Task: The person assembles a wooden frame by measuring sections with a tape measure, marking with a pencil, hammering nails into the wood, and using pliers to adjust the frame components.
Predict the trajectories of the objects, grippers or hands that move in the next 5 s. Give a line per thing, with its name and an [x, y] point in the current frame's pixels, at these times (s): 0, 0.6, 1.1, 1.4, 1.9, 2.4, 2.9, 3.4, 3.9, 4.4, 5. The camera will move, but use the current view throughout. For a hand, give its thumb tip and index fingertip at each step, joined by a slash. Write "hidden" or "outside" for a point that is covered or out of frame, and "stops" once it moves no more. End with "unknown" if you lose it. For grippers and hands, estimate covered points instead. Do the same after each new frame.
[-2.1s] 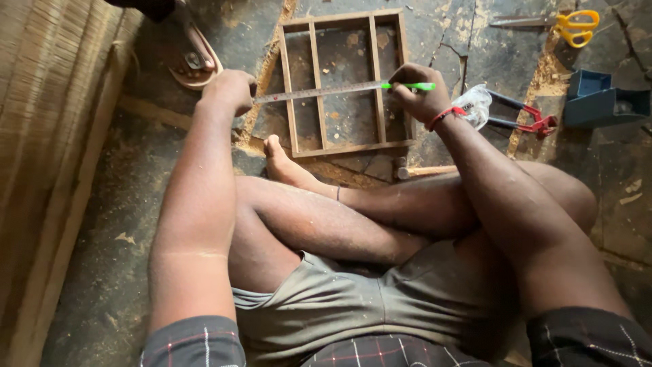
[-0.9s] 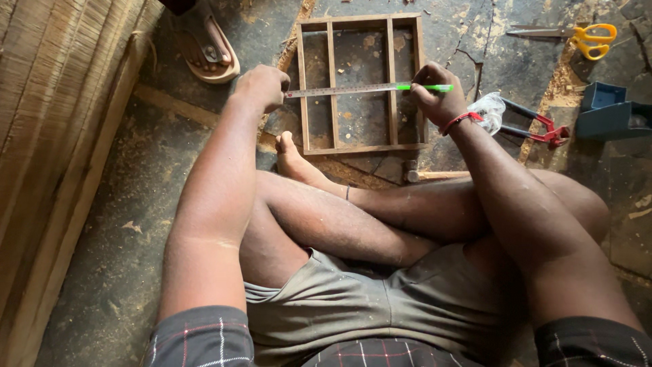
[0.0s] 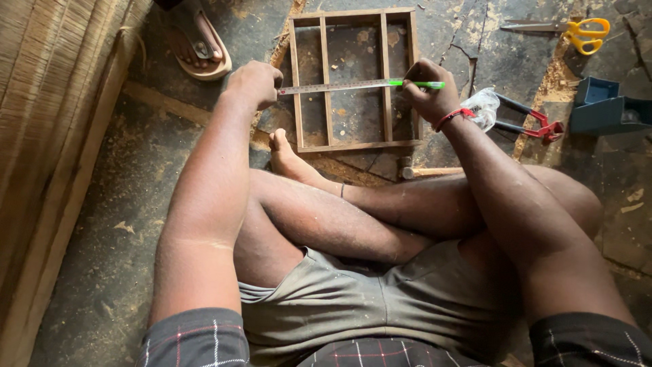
tape measure: [275, 92] [276, 92] [277, 93] [276, 88] [296, 90] [293, 78] [271, 97] hidden hidden hidden hidden
green pen: [418, 84] [417, 83] [418, 83] [417, 83] [418, 101] [417, 93] [450, 70] [464, 86] [426, 127] [412, 141] [494, 111]
left hand: [271, 94]/[282, 83] [271, 95]/[281, 86] [270, 96]/[280, 88] [271, 93]/[281, 80] [290, 93]/[299, 80] [289, 83]/[296, 70] [280, 77]/[279, 78] [298, 122]/[295, 103] [318, 185]/[313, 150] [317, 173]/[317, 136] [311, 71]/[316, 69]
right hand: [407, 81]/[410, 83] [407, 80]/[409, 82] [408, 81]/[409, 84] [404, 77]/[406, 78] [402, 99]/[404, 97] [407, 89]/[405, 84] [434, 58]/[432, 55] [448, 73]/[442, 71] [413, 128]/[408, 122] [403, 148]/[401, 144] [476, 112]/[470, 106]

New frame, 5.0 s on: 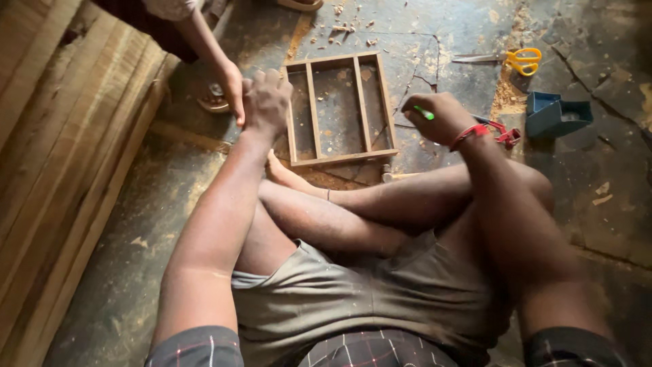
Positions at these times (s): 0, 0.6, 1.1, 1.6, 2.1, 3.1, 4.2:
green pen: [423, 112] [426, 102] [445, 115] [429, 115] [422, 115] [359, 102] [368, 125]
left hand: [279, 91]/[283, 90] [292, 78]/[303, 70] [376, 222]/[397, 211] [364, 274]/[385, 268] [375, 256]/[395, 245] [362, 141]/[359, 131] [340, 117]/[336, 113]
right hand: [409, 114]/[406, 110] [425, 119]/[419, 115] [451, 129]/[450, 124] [447, 122]/[435, 116] [443, 121]/[441, 114] [368, 139]/[370, 139] [368, 154]/[368, 143]

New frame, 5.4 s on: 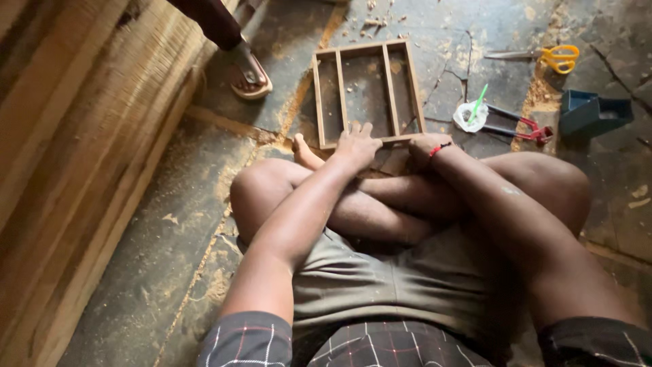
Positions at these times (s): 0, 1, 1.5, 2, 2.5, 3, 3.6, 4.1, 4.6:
wooden frame: [368, 94] [356, 108] [354, 100] [337, 107] [338, 106] [327, 103] [348, 101] [341, 102] [337, 104]
hammer with wooden handle: hidden [462, 139] [511, 121] [526, 80] [478, 108] [447, 97] [475, 91] [465, 91] [451, 98]
left hand: [371, 151]/[375, 150] [353, 97]/[350, 80] [345, 71]/[343, 64] [360, 73]/[364, 66] [378, 76]/[381, 69] [369, 74]/[369, 68] [374, 86]/[376, 78] [376, 84]/[379, 69] [373, 89]/[370, 51]
right hand: [410, 168]/[418, 162] [426, 141]/[425, 143] [466, 120]/[469, 116] [525, 88]/[535, 85] [462, 130]/[468, 124] [443, 138]/[437, 139] [440, 163]/[453, 156] [471, 174]/[486, 143] [491, 186]/[496, 134]

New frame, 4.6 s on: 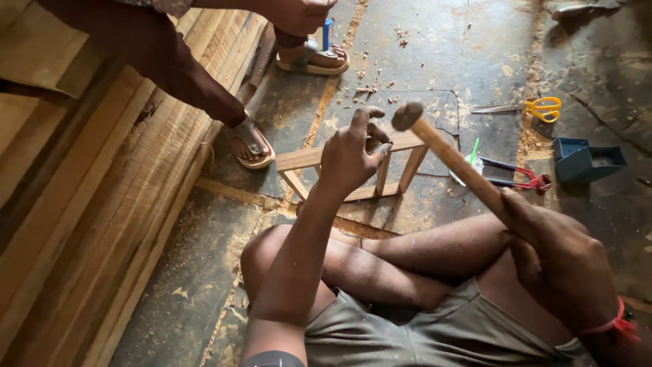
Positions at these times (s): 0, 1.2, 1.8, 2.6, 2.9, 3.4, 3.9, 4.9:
wooden frame: [351, 163] [355, 169] [357, 168] [357, 166] [354, 164] [352, 165] [349, 169] [385, 160]
hammer with wooden handle: [464, 171] [452, 182] [461, 176] [411, 201] [445, 158] [480, 190] [443, 212] [442, 213]
left hand: [385, 147]/[379, 114] [389, 148]/[382, 120] [382, 143]/[380, 105] [374, 134]/[381, 86] [372, 133]/[385, 102] [386, 141]/[391, 136] [386, 142]/[390, 139] [402, 135]/[407, 113]
right hand: [512, 240]/[510, 190] [504, 244]/[492, 193] [518, 238]/[509, 188] [497, 235]/[481, 188] [540, 228]/[542, 176] [499, 243]/[496, 228] [457, 242]/[450, 223] [499, 193]/[510, 181]

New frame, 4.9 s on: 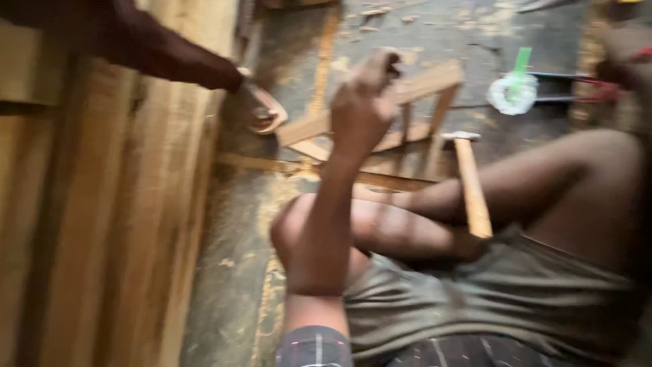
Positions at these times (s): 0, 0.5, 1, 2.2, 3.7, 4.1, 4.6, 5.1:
wooden frame: [375, 117] [333, 130] [332, 128] [328, 143] [332, 132] [335, 138] stops
red and black pliers: [576, 89] [528, 103] [547, 118] [525, 132] [519, 123] [461, 93] [377, 100] [369, 110]
left hand: [389, 83]/[392, 54] [345, 88]/[353, 68] [344, 77]/[353, 64] [379, 78]/[377, 54] [356, 96]/[361, 84] [347, 84]/[355, 62] [344, 83]/[356, 61] [340, 85]/[352, 59]
right hand: [515, 120]/[528, 103] [534, 114]/[544, 93] [561, 130]/[571, 122] [518, 119]/[514, 110] [537, 103]/[513, 99] [475, 75]/[443, 60] [398, 76]/[368, 65] [379, 80]/[350, 80]

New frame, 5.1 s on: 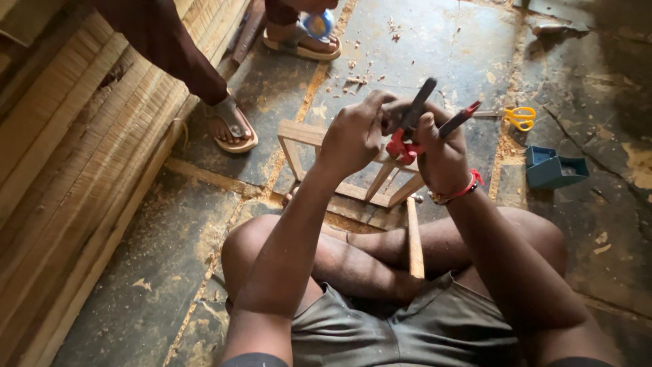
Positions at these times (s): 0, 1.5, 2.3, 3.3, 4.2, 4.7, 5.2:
red and black pliers: [423, 131] [514, 105] [502, 182] [474, 167] stops
left hand: [378, 116]/[392, 98] [357, 112]/[369, 88] [367, 118]/[376, 96] [375, 120]/[381, 101] [371, 123]/[380, 105] stops
right hand: [426, 113]/[396, 110] [525, 89]/[500, 89] [485, 177]/[489, 182] [428, 176]/[428, 171] [438, 170]/[436, 170] [441, 167]/[440, 169] [437, 169]/[434, 169]

